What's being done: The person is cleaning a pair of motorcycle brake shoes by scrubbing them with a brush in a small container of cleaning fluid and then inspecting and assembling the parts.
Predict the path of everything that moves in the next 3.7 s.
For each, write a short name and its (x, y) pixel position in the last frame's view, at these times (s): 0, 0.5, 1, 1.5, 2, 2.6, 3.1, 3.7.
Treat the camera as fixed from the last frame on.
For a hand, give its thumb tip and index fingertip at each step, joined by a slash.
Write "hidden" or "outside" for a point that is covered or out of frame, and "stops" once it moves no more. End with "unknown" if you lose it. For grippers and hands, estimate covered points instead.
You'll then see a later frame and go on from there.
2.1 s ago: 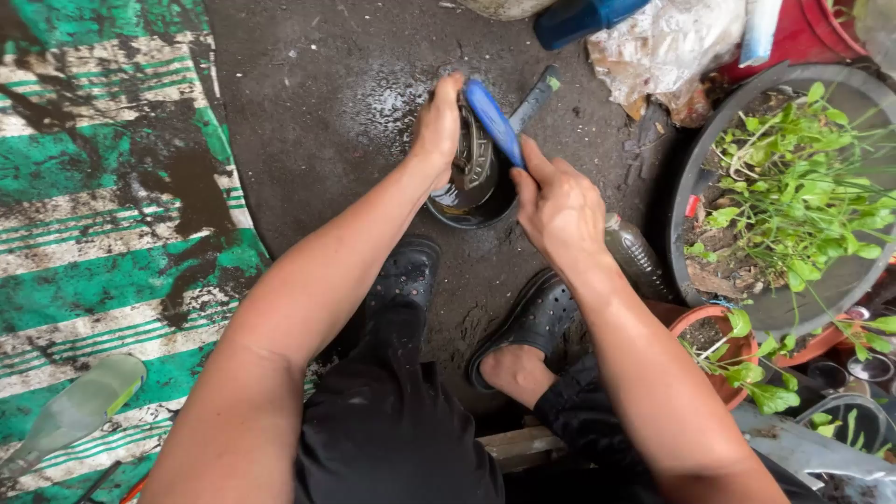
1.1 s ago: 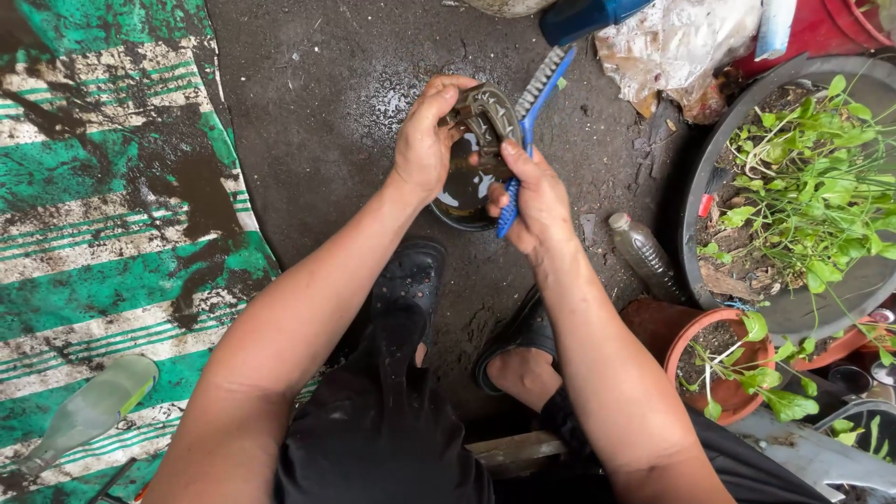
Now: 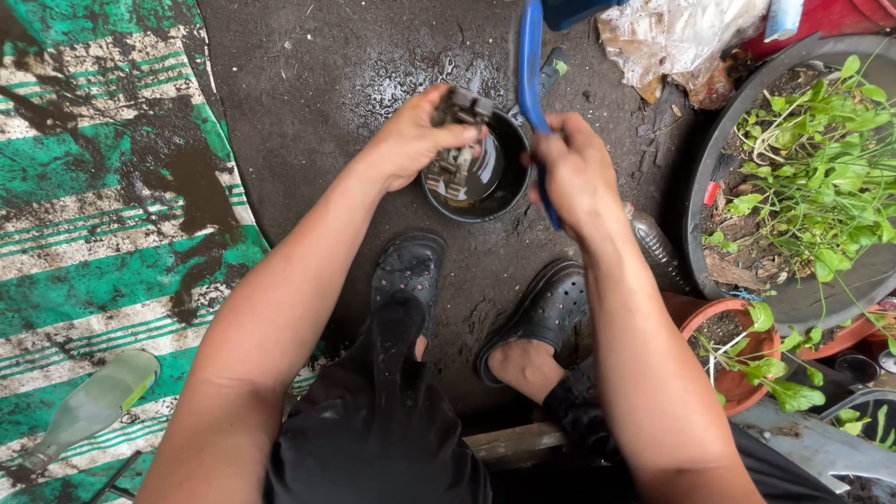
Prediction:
pair of metal brake shoes: (458, 137) (432, 116) (440, 116) (452, 117) (443, 111) (448, 112) (443, 60) (432, 66)
blue-handled wire brush: (535, 115) (469, 175) (495, 168) (485, 122) (506, 132) (504, 133) (484, 147) (490, 195)
left hand: (477, 135)/(476, 109) (416, 44)/(449, 77) (416, 49)/(455, 78) (435, 45)/(459, 70) (429, 47)/(453, 74) (431, 51)/(434, 70) (431, 36)/(439, 23) (388, 3)/(416, 18)
right hand: (538, 140)/(534, 140) (469, 193)/(479, 185) (511, 203)/(509, 174) (500, 151)/(501, 119) (521, 157)/(519, 132) (524, 164)/(518, 141) (504, 189)/(500, 155) (503, 215)/(498, 199)

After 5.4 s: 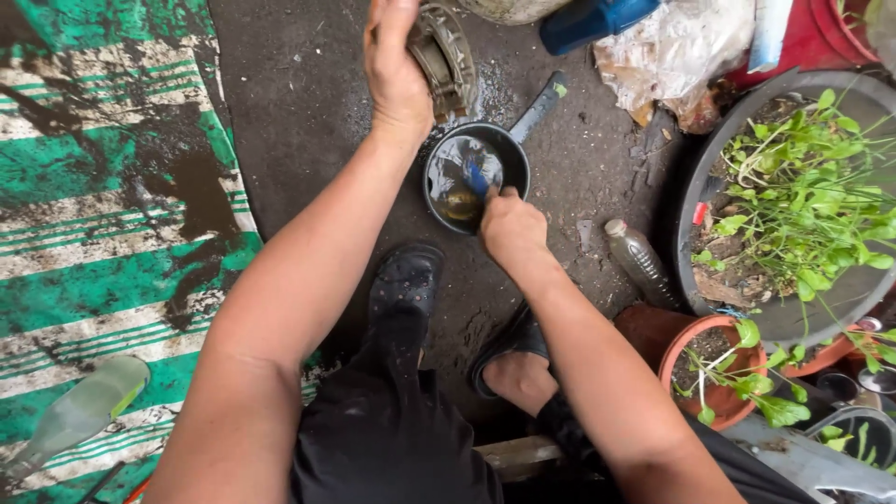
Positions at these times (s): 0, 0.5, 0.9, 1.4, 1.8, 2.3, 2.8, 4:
pair of metal brake shoes: (442, 63) (463, 128) (456, 138) (466, 140) (453, 132) (476, 147) (484, 150) (473, 126)
blue-handled wire brush: (483, 189) (505, 143) (513, 162) (502, 140) (507, 166) (515, 120) (514, 120) (520, 107)
left hand: outside (445, 52)/(465, 94) (449, 72)/(463, 104) (451, 69)/(470, 103) (450, 54)/(469, 90) (468, 73)/(489, 102) (471, 121)/(485, 115) (461, 118)/(446, 96)
right hand: (503, 215)/(498, 211) (523, 179)/(525, 145) (535, 185)/(532, 156) (526, 174)/(525, 148) (528, 192)/(525, 170) (498, 148)/(503, 149) (509, 158)/(482, 135) (464, 154)/(485, 151)

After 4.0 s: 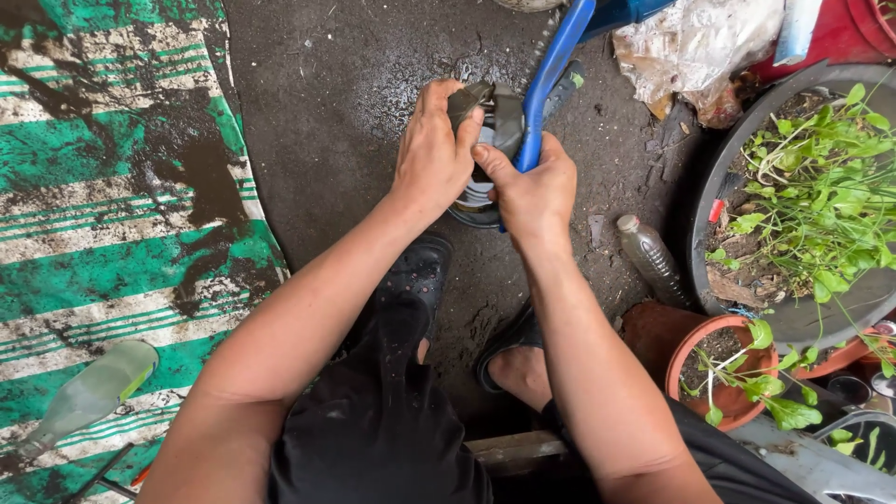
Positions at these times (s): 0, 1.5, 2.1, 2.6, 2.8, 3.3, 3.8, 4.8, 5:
pair of metal brake shoes: (486, 119) (481, 153) (440, 116) (460, 115) (455, 116) (465, 133) (460, 124) (477, 123) (458, 108)
blue-handled wire brush: (536, 101) (551, 116) (522, 186) (516, 119) (540, 148) (513, 114) (538, 139) (551, 115) (536, 149)
left hand: (474, 110)/(459, 88) (472, 166)/(478, 138) (461, 125)/(453, 109) (476, 121)/(467, 112) (470, 125)/(461, 114) (483, 135)/(476, 124) (478, 129)/(433, 91) (486, 137)/(478, 121) (477, 117)/(469, 104)
right hand: (476, 148)/(498, 145) (521, 185)/(546, 162) (537, 220)/(536, 195) (530, 150)/(531, 121) (548, 168)/(551, 140) (529, 142)/(532, 111) (547, 161)/(549, 134) (557, 145)/(557, 117) (555, 177)/(552, 150)

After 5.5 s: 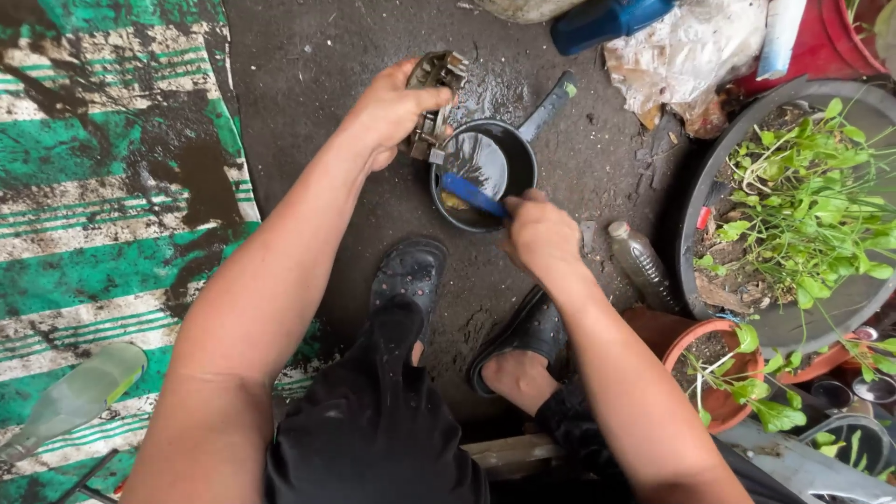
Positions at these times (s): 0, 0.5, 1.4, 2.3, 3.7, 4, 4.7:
pair of metal brake shoes: (434, 105) (450, 118) (462, 131) (447, 123) (466, 115) (478, 113) (468, 151)
blue-handled wire brush: (487, 203) (506, 133) (517, 155) (527, 203) (582, 173) (648, 163) (587, 136)
left hand: (453, 93)/(449, 80) (455, 120)/(458, 125) (460, 143)/(446, 103) (467, 116)/(457, 94) (461, 60)/(467, 60) (448, 75)/(469, 52) (456, 153)/(469, 124)
right hand: (514, 217)/(508, 214) (522, 167)/(523, 133) (553, 195)/(559, 161) (568, 230)/(562, 197) (527, 209)/(525, 176) (526, 167)/(522, 174) (519, 166)/(518, 158)

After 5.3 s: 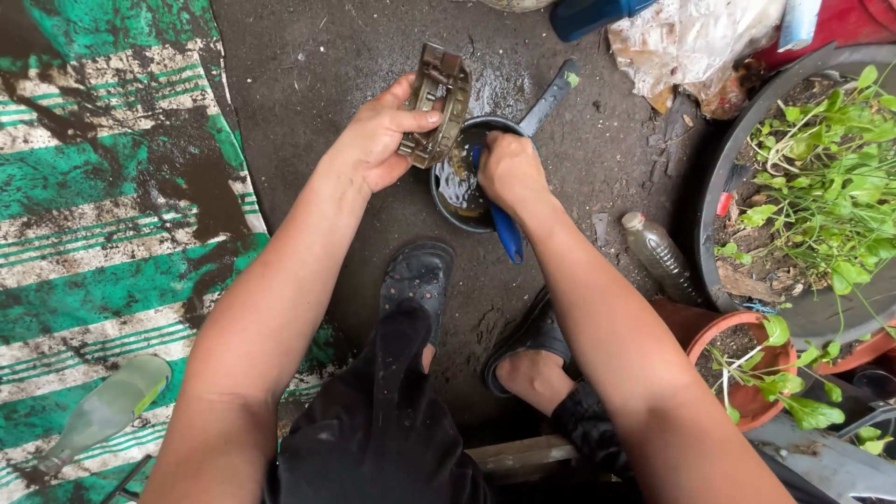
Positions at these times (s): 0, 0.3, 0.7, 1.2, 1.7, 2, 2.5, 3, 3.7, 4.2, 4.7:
pair of metal brake shoes: (435, 106) (400, 92) (421, 106) (474, 120) (462, 127) (458, 120) (464, 112) (480, 128) (483, 140) (471, 131) (469, 137)
blue-handled wire brush: (497, 210) (462, 213) (462, 213) (462, 213) (462, 213) (466, 213) (519, 211) (551, 192) (597, 206) (534, 182) (540, 188)
left hand: (440, 118)/(439, 78) (410, 98)/(402, 66) (421, 81)/(414, 84) (447, 68)/(486, 81) (437, 81)/(459, 85) (431, 82)/(440, 74) (419, 67)/(474, 72) (440, 73)/(491, 83) (472, 86)/(482, 106) (472, 86)/(477, 99) (469, 90)/(470, 101)
right hand: (485, 147)/(488, 161) (470, 160)/(471, 166) (491, 132)/(484, 141) (518, 140)/(501, 100) (478, 173)/(496, 170) (483, 207)/(501, 170) (526, 247)/(527, 207) (536, 213)/(534, 171) (571, 215)/(572, 173) (543, 199)/(537, 168) (548, 197)/(542, 183)

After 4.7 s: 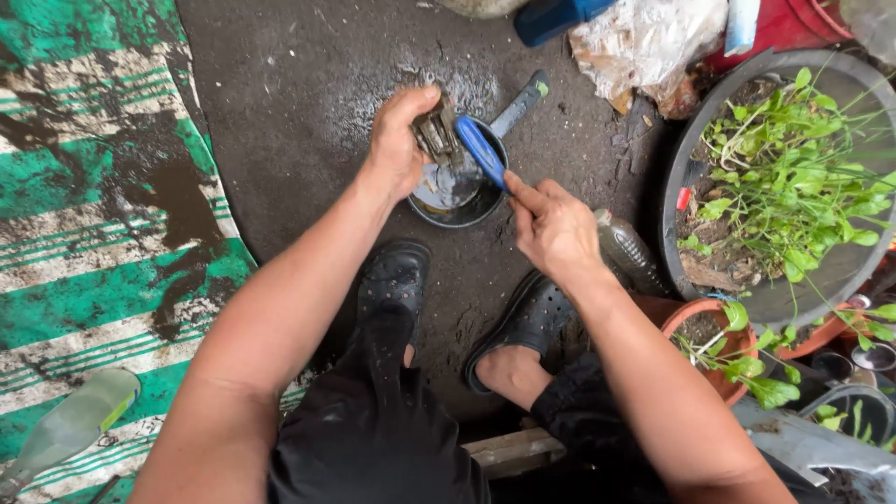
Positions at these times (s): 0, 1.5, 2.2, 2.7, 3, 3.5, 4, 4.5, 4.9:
pair of metal brake shoes: (437, 133) (431, 131) (431, 131) (441, 128) (428, 118) (418, 129) (419, 128) (412, 123) (431, 141)
blue-handled wire brush: (494, 167) (481, 168) (481, 138) (469, 122) (486, 186) (469, 182) (483, 182) (447, 190) (450, 152)
left hand: (435, 88)/(437, 99) (417, 83)/(435, 100) (417, 74)/(433, 96) (419, 67)/(436, 93) (410, 73)/(432, 87) (406, 71)/(416, 87) (415, 80)/(424, 94) (394, 71)/(419, 99) (418, 94)/(445, 126)
right hand: (516, 191)/(510, 177) (524, 202)/(512, 178) (521, 178)/(506, 151) (508, 175)/(501, 148) (525, 229)/(505, 199) (506, 218)/(499, 190) (531, 218)/(523, 188) (486, 213)/(480, 206) (512, 195)/(496, 169)

